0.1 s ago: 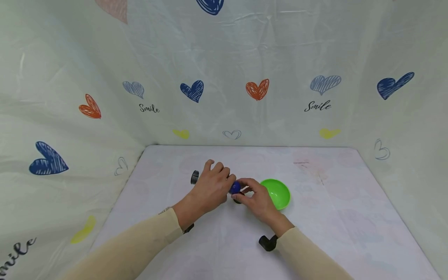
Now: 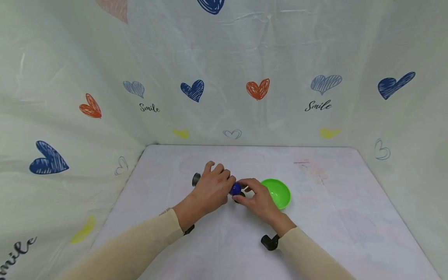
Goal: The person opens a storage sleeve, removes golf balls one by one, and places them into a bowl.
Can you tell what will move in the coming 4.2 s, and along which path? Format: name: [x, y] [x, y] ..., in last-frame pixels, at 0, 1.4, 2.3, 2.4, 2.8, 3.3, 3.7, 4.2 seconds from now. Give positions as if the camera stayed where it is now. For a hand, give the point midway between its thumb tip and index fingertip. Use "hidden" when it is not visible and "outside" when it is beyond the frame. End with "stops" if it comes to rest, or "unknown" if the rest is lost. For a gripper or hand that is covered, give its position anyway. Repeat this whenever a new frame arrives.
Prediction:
blue golf ball: [236, 188] [240, 191] [244, 190] [247, 189] [250, 188] [258, 186] [268, 185] [274, 187]
right hand: [233, 192] [238, 194] [243, 193] [246, 192] [249, 192] [257, 190] [268, 190] [275, 191]

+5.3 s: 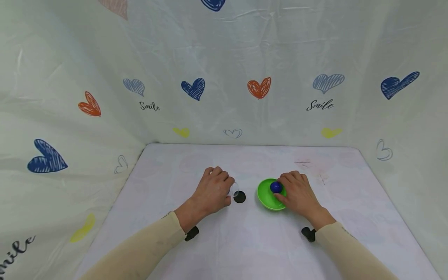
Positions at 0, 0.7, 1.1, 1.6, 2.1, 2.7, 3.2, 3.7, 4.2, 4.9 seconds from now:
blue golf ball: [277, 187] [268, 194] stops
right hand: [276, 190] [274, 184] [251, 185] [234, 190] [235, 190] [233, 190] [232, 191] [232, 192] [234, 191] [236, 189]

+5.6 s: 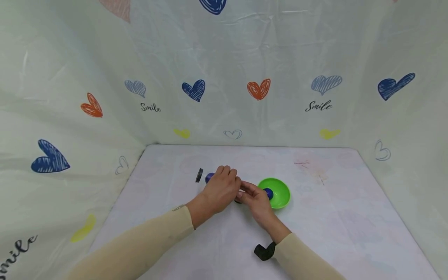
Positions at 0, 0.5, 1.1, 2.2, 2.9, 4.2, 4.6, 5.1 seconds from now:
blue golf ball: hidden hidden hidden [242, 189] [242, 191] [242, 189] [243, 189] [256, 187]
right hand: [235, 190] [237, 190] [235, 191] [237, 191] [236, 193] [239, 193] [240, 193] [253, 191]

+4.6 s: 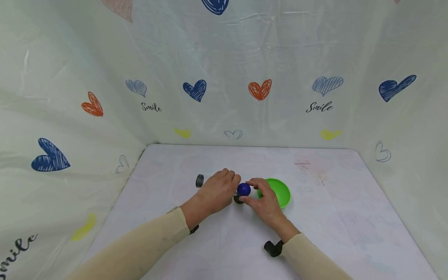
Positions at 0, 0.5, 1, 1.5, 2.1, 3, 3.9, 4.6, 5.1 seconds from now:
blue golf ball: [244, 190] [256, 188] [276, 188] [281, 190] [280, 190] hidden [275, 190] stops
right hand: [241, 193] [254, 191] [276, 192] [281, 194] [280, 192] [252, 184] [235, 186] [236, 188] [236, 189]

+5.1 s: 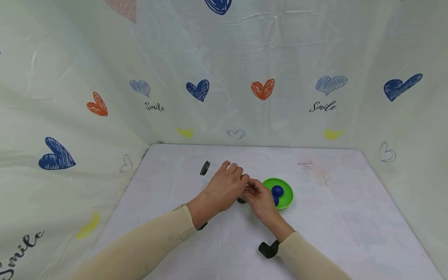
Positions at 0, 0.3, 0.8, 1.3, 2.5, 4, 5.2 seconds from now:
clear plastic sleeve with black end: [225, 179] [225, 179] [224, 179] [222, 179] [212, 180] [210, 181] [217, 188]
blue golf ball: hidden hidden [244, 189] [244, 188] [254, 188] [285, 194] [282, 195]
left hand: [238, 187] [238, 187] [238, 188] [238, 187] [224, 181] [212, 180] [214, 186]
right hand: [239, 190] [239, 190] [239, 191] [240, 191] [252, 191] [286, 196] [285, 196]

